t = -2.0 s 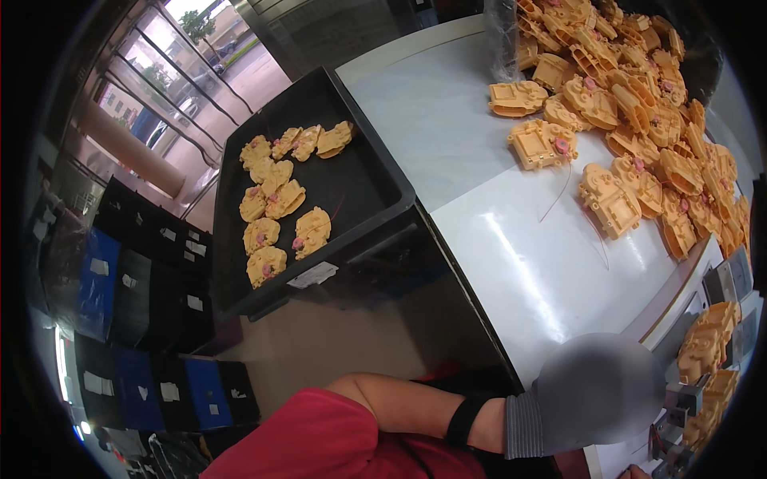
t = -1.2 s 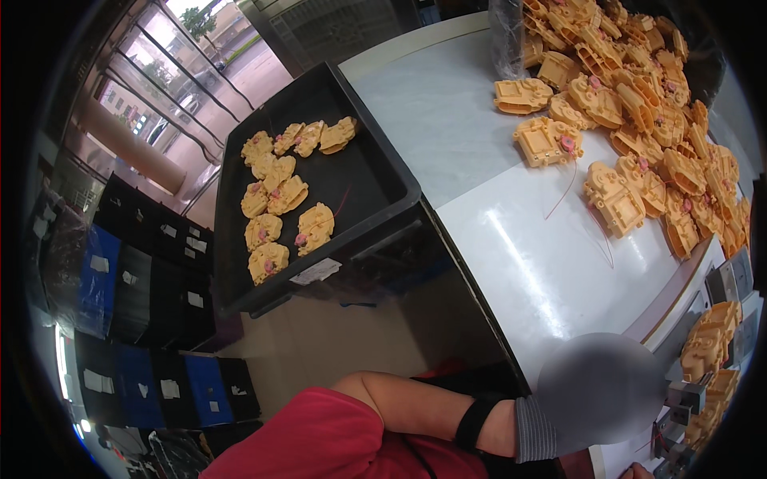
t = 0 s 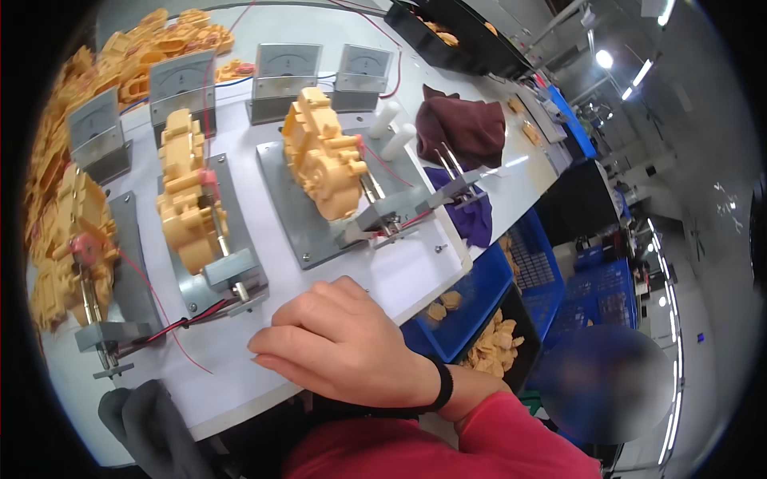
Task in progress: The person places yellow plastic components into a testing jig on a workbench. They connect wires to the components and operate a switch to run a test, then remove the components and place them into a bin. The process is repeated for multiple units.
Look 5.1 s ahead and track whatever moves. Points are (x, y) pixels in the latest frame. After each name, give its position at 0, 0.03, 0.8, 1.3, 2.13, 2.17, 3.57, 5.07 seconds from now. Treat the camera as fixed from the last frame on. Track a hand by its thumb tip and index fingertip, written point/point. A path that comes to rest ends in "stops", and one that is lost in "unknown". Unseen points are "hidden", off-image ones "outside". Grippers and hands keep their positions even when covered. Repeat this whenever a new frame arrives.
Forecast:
left hand: (159, 398)/(151, 386) (159, 397)/(149, 384) (170, 403)/(153, 380) (180, 403)/(165, 393) (177, 383)/(167, 375) (176, 382)/(166, 373) (157, 404)/(141, 390) (175, 418)/(160, 404)
right hand: (274, 356)/(266, 344) (274, 355)/(267, 344) (272, 353)/(269, 343) (286, 352)/(277, 341) (283, 339)/(282, 332) (282, 338)/(281, 331) (286, 361)/(280, 348) (290, 358)/(277, 346)

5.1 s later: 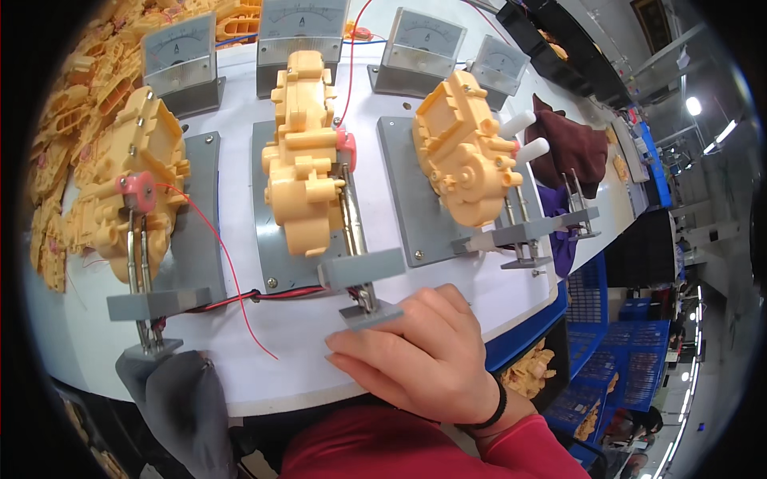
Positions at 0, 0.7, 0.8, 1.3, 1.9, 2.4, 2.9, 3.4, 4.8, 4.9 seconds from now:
left hand: (202, 380)/(189, 363) (193, 358)/(184, 344) (190, 364)/(181, 350) (246, 377)/(220, 360) (209, 379)/(194, 367) (204, 361)/(191, 349) (192, 349)/(181, 336) (195, 360)/(182, 348) (210, 358)/(200, 347) (211, 359)/(198, 346)
right hand: (355, 351)/(348, 340) (468, 300)/(471, 290) (458, 303)/(463, 292) (483, 301)/(487, 291) (453, 313)/(467, 293) (450, 302)/(464, 292) (447, 301)/(460, 294) (444, 297)/(456, 289) (461, 297)/(471, 292) (459, 299)/(472, 292)

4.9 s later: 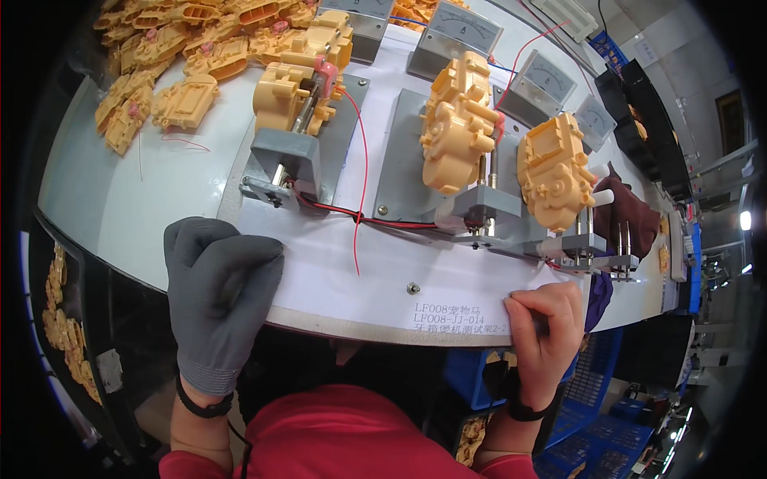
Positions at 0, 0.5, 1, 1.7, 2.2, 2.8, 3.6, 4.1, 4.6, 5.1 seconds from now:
yellow plastic gearbox: (555, 171) (555, 171) (555, 171) (555, 171) (555, 171) (555, 171) (555, 171) (555, 171) (527, 173) (656, 419)
left hand: (266, 269)/(264, 249) (267, 270)/(266, 250) (267, 269)/(266, 249) (269, 271)/(267, 250) (268, 271)/(265, 250) (266, 264)/(262, 245) (254, 259)/(250, 243) (245, 267)/(237, 237) (493, 187)/(517, 169) (618, 428)/(671, 406)
right hand: (505, 304)/(519, 299) (505, 304)/(519, 298) (506, 306)/(522, 295) (517, 299)/(523, 293) (518, 298)/(523, 293) (513, 296)/(520, 289) (505, 296)/(518, 290) (501, 294)/(524, 285) (526, 274)/(558, 250) (549, 359)/(635, 312)

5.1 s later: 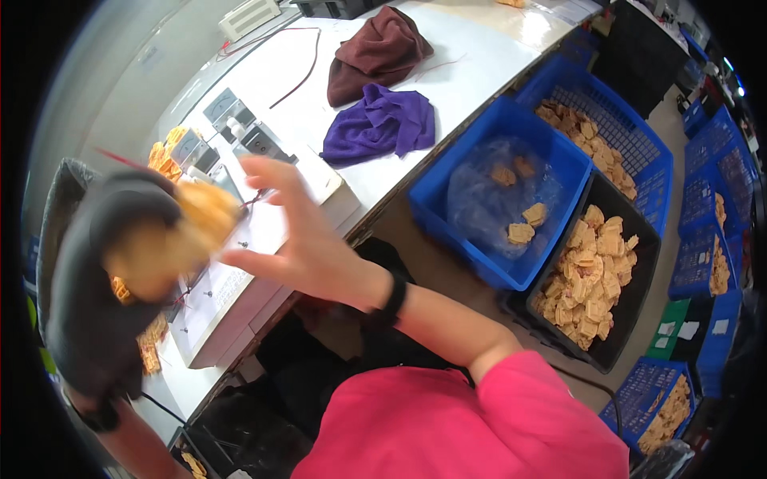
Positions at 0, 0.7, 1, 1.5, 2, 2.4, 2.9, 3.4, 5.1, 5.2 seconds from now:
yellow plastic gearbox: (153, 266) (153, 266) (154, 263) (172, 395) (200, 462) hidden hidden hidden hidden hidden
yellow plastic gearbox: (173, 227) (173, 227) (173, 227) (173, 227) (173, 227) (173, 227) (191, 223) (126, 394) (196, 471) (196, 471)
yellow plastic gearbox: (174, 237) (516, 227) hidden hidden hidden hidden (497, 249) stops
left hand: (171, 275)/(163, 221) (174, 340)/(159, 319) (146, 263)/(144, 241) (175, 224)/(166, 217) (189, 460)/(182, 463) (133, 362)/(109, 346) (193, 219)/(196, 205) (118, 397)/(111, 386) (153, 374)/(157, 349) (155, 374)/(158, 352)
right hand: (234, 259)/(245, 163) (516, 219)/(521, 208) (232, 324)/(206, 293) (184, 295)/(174, 281) (192, 304)/(169, 278) (224, 254)/(204, 229) (205, 276)/(195, 250) (215, 275)/(196, 249) (186, 310)/(173, 274) (183, 308)/(169, 272)

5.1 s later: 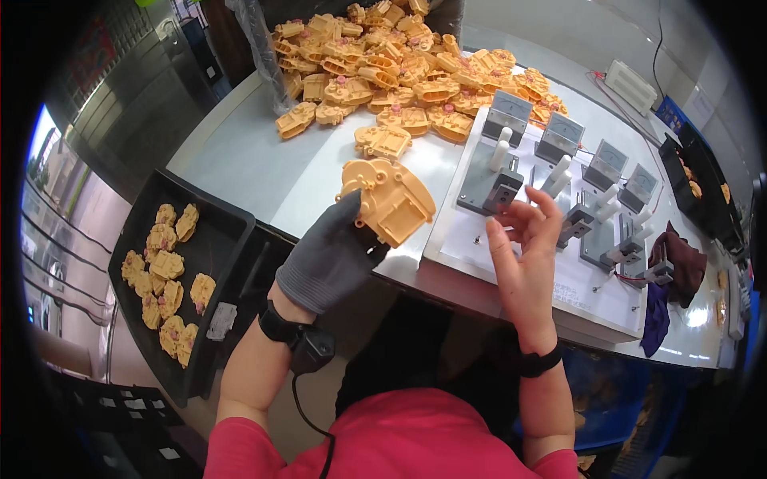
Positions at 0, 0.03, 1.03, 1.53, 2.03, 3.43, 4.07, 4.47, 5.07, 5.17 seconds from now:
yellow plastic gearbox: (387, 201) (384, 200) (361, 184) (371, 170) (426, 129) (499, 152) stops
yellow plastic gearbox: (382, 141) (382, 141) (382, 141) (382, 141) (382, 141) (382, 141) (378, 157) (373, 150) (487, 119) (496, 121)
left hand: (350, 196)/(377, 183) (346, 195)/(370, 183) (362, 218)/(351, 174) (370, 194)/(358, 154) (417, 147)/(422, 117) (353, 164)/(373, 125) (380, 170)/(374, 147) (356, 130)/(389, 150) (464, 64)/(475, 104) (481, 70)/(488, 108)
right hand: (485, 229)/(515, 196) (487, 226)/(519, 191) (486, 230)/(500, 204) (479, 233)/(494, 207) (476, 232)/(491, 205) (480, 245)/(488, 229) (479, 240)/(485, 235) (529, 252)/(544, 236) (564, 240)/(577, 220) (561, 241)/(575, 221)

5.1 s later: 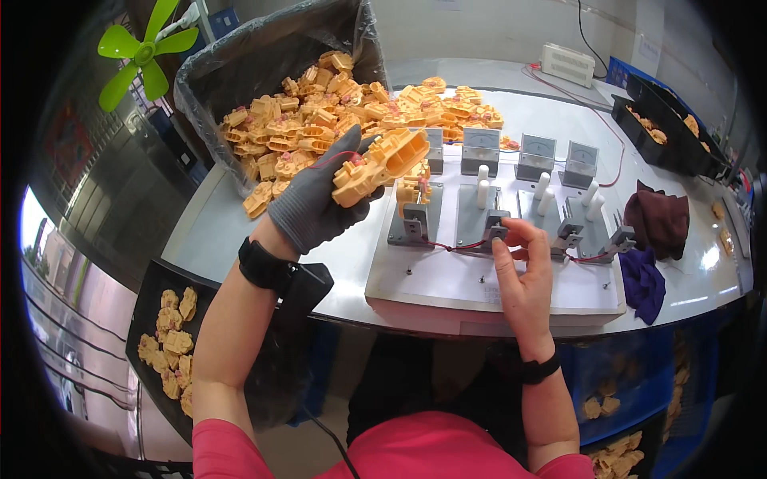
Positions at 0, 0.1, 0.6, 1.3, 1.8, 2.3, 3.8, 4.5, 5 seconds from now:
yellow plastic gearbox: (380, 165) (390, 164) (404, 160) (473, 163) (477, 194) (483, 190) stops
yellow plastic gearbox: (341, 179) (341, 179) (341, 179) (341, 179) (341, 179) (341, 179) (383, 159) (459, 157) (462, 154)
left hand: (349, 126)/(375, 153) (365, 125)/(388, 152) (382, 124)/(404, 155) (495, 155)/(476, 138) (491, 189)/(483, 182) (320, 236)/(313, 214) (338, 137)/(392, 160) (459, 187)/(454, 148) (464, 188)/(463, 137)
right hand: (496, 246)/(505, 223) (494, 248)/(504, 224) (488, 252)/(499, 225) (481, 256)/(494, 240) (478, 258)/(489, 240) (490, 259)/(496, 253) (567, 258)/(572, 246) (562, 248)/(570, 233) (560, 248)/(570, 230)

